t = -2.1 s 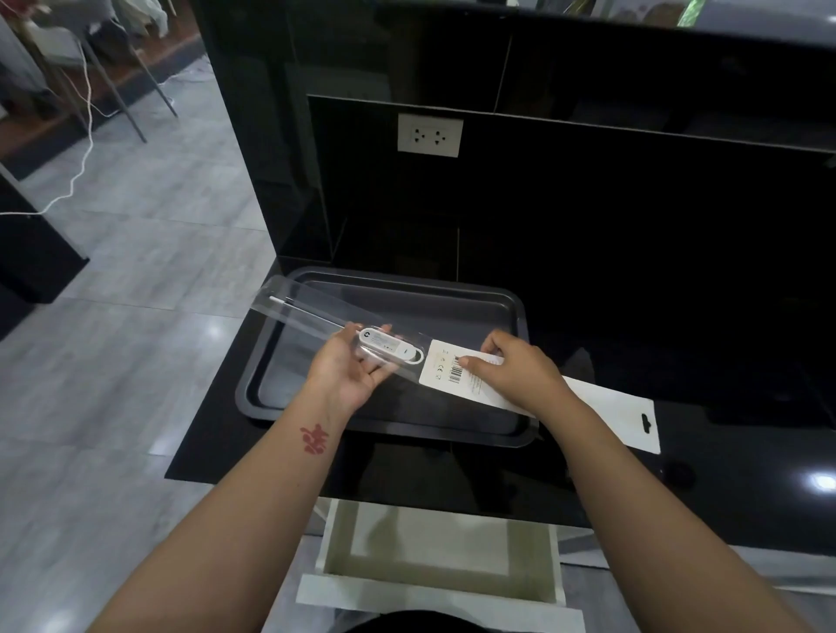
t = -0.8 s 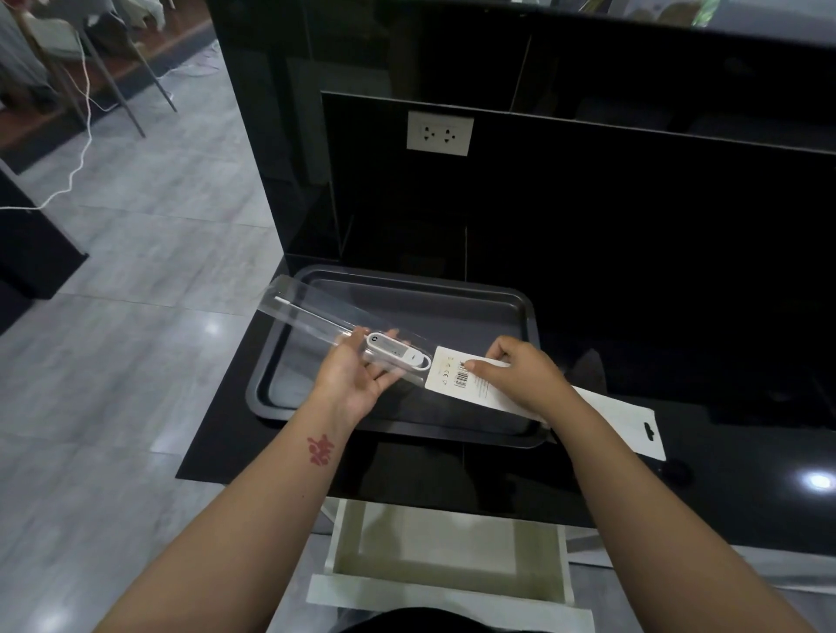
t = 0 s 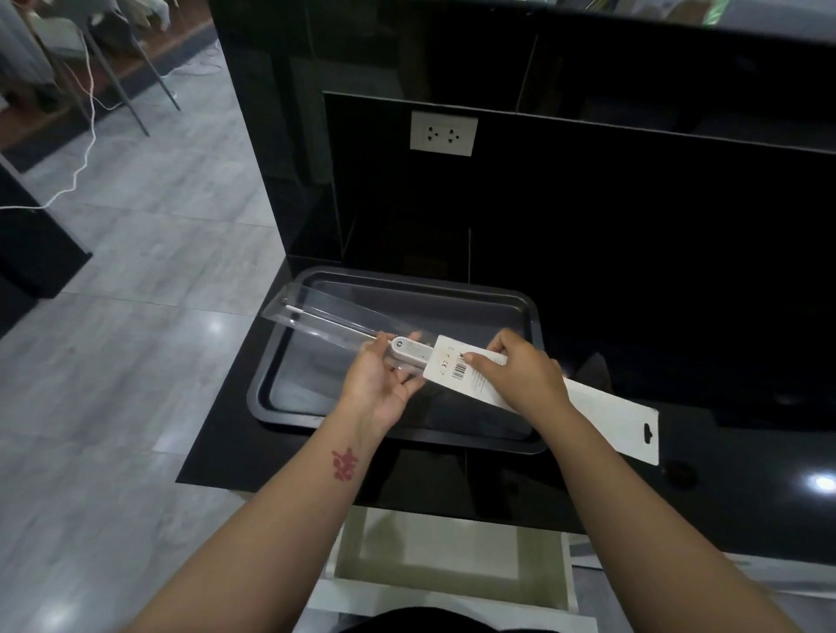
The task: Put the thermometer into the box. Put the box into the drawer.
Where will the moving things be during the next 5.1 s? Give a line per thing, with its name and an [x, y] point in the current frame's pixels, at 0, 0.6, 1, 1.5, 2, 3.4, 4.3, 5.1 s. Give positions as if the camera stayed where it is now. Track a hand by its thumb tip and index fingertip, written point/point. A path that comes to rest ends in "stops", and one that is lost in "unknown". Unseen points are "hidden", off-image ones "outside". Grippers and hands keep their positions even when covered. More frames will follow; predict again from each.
digital probe thermometer in clear plastic cover: [392, 346] [407, 353] [416, 361] [393, 366] [369, 355] hidden [457, 356] [479, 402]
white cardboard thermometer package: [541, 397] [534, 402] [552, 412] [528, 407] [500, 402] [433, 382] [432, 357] [455, 403]
left hand: [393, 335]/[402, 339] [445, 368]/[433, 351] [357, 319]/[400, 330] [371, 348]/[427, 362] [409, 364]/[426, 361] [427, 374]/[430, 370] [422, 363]/[417, 348] [419, 390]/[431, 387]
right hand: [468, 348]/[493, 358] [460, 360]/[474, 361] [479, 379]/[485, 381] [450, 376]/[474, 390] [478, 388]/[485, 383] [466, 410]/[460, 375] [478, 391]/[517, 323] [544, 395]/[538, 394]

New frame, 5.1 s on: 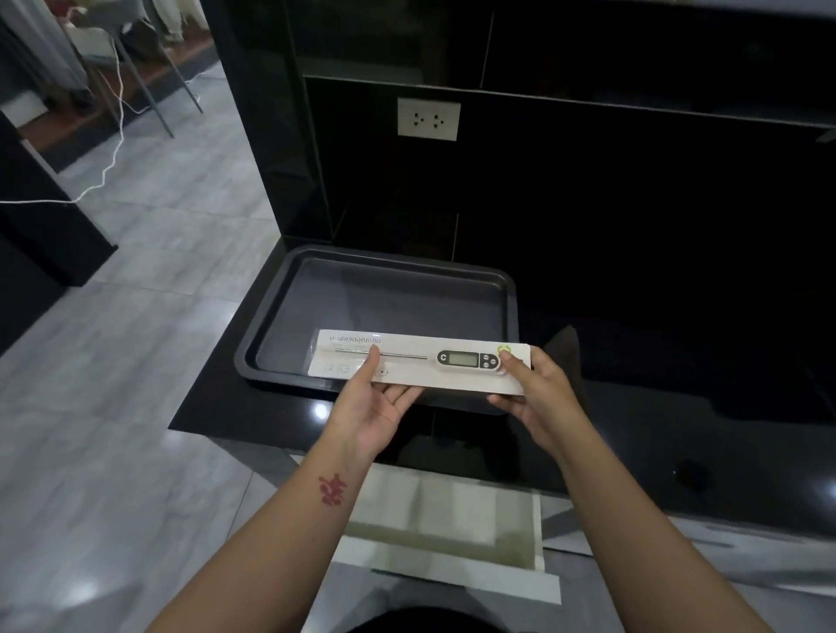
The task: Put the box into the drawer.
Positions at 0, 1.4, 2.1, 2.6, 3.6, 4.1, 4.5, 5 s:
digital probe thermometer in clear plastic cover: [440, 358] [451, 546] [435, 502] [428, 512] [437, 515] [437, 515] [437, 515] hidden
white cardboard thermometer package: [421, 362] [428, 541] [418, 500] [414, 504] [421, 509] [421, 509] [421, 509] hidden
white drawer: [428, 525] [428, 525] [428, 525] [428, 525] [428, 525] [428, 525] [428, 507] [427, 486]
left hand: [385, 346]/[399, 346] [364, 550]/[331, 534] [430, 514]/[407, 493] [432, 520]/[410, 502] [411, 535]/[375, 514] [369, 543]/[369, 572] unknown
right hand: [501, 353]/[497, 352] [461, 585]/[469, 522] [445, 531]/[446, 480] [451, 537]/[440, 491] [467, 558]/[463, 531] [497, 489]/[515, 444] [502, 468]/[521, 433] [505, 468]/[524, 434]

